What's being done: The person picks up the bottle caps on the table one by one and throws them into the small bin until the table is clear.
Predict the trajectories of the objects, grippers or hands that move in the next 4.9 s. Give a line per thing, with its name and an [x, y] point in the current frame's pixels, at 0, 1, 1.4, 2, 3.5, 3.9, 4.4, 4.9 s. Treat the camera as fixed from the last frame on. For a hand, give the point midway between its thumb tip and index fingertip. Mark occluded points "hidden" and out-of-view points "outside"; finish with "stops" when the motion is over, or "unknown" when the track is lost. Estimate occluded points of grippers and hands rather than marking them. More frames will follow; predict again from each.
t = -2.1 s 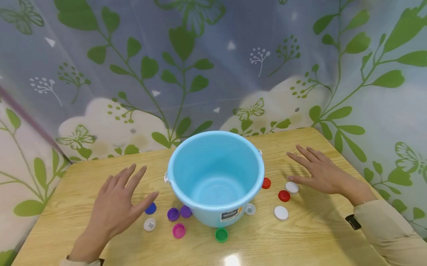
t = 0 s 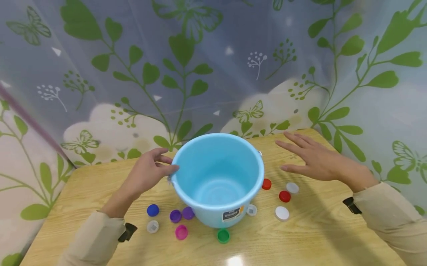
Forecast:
white bottle cap: [292, 188] [292, 188] [291, 187] [290, 184] [261, 144] [240, 147] [220, 161] [216, 166]
right hand: [276, 153] [285, 178] [284, 186] [284, 184] [258, 146] [237, 150] [218, 164] [213, 168]

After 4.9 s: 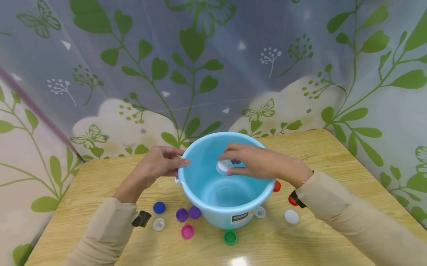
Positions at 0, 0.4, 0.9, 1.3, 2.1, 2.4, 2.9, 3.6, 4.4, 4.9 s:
white bottle cap: [225, 166] [224, 168] [224, 171] [225, 171] [233, 194] [237, 205] stops
red bottle cap: [276, 186] [276, 186] [276, 186] [276, 186] [276, 186] [276, 186] [276, 186] [278, 185] [278, 185] [284, 164]
right hand: [222, 169] [221, 170] [221, 172] [222, 171] [238, 144] [265, 140] [273, 175] [271, 184] [271, 184] [281, 164]

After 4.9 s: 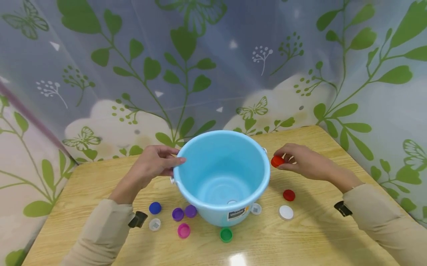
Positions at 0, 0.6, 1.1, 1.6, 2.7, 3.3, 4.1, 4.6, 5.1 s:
red bottle cap: [277, 161] [270, 138] [235, 150] [225, 160] [216, 195] stops
right hand: [274, 161] [267, 140] [233, 152] [224, 162] [224, 161] [232, 148] [282, 161] [279, 191] [281, 197]

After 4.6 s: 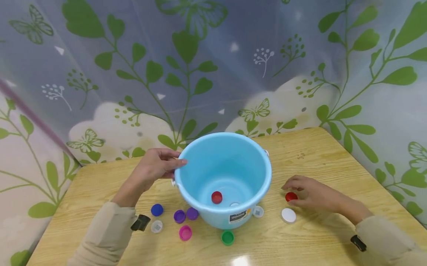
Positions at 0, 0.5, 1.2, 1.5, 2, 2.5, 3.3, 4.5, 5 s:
dark red bottle cap: [291, 197] [292, 198] [290, 194] [289, 174] [277, 140] [237, 147] [221, 161] [236, 184] [236, 184]
right hand: [281, 193] [283, 200] [282, 193] [282, 176] [273, 145] [235, 152] [218, 165] [221, 158] [235, 145]

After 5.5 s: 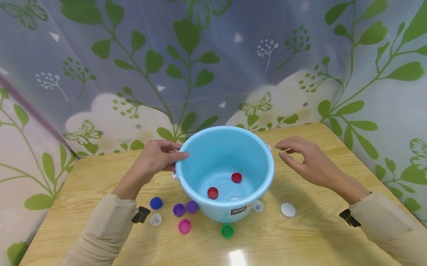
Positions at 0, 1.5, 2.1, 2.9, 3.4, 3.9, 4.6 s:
large white bottle cap: [288, 210] [288, 211] [290, 202] [287, 142] [243, 135] [224, 151] [224, 159]
right hand: [274, 152] [278, 210] [283, 200] [281, 144] [240, 138] [221, 152] [221, 161]

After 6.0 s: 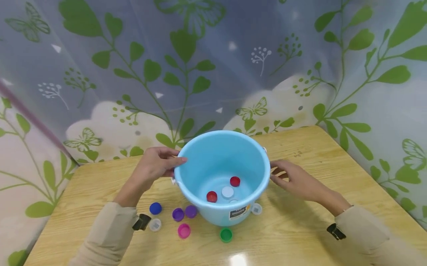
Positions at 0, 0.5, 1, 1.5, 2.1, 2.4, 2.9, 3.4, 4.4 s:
translucent white bottle cap: [256, 209] [256, 209] [256, 208] [257, 208] [282, 175] [286, 145] [252, 140] [219, 158] [221, 179]
right hand: [264, 169] [252, 202] [248, 201] [248, 200] [275, 173] [279, 146] [247, 142] [218, 159] [234, 134]

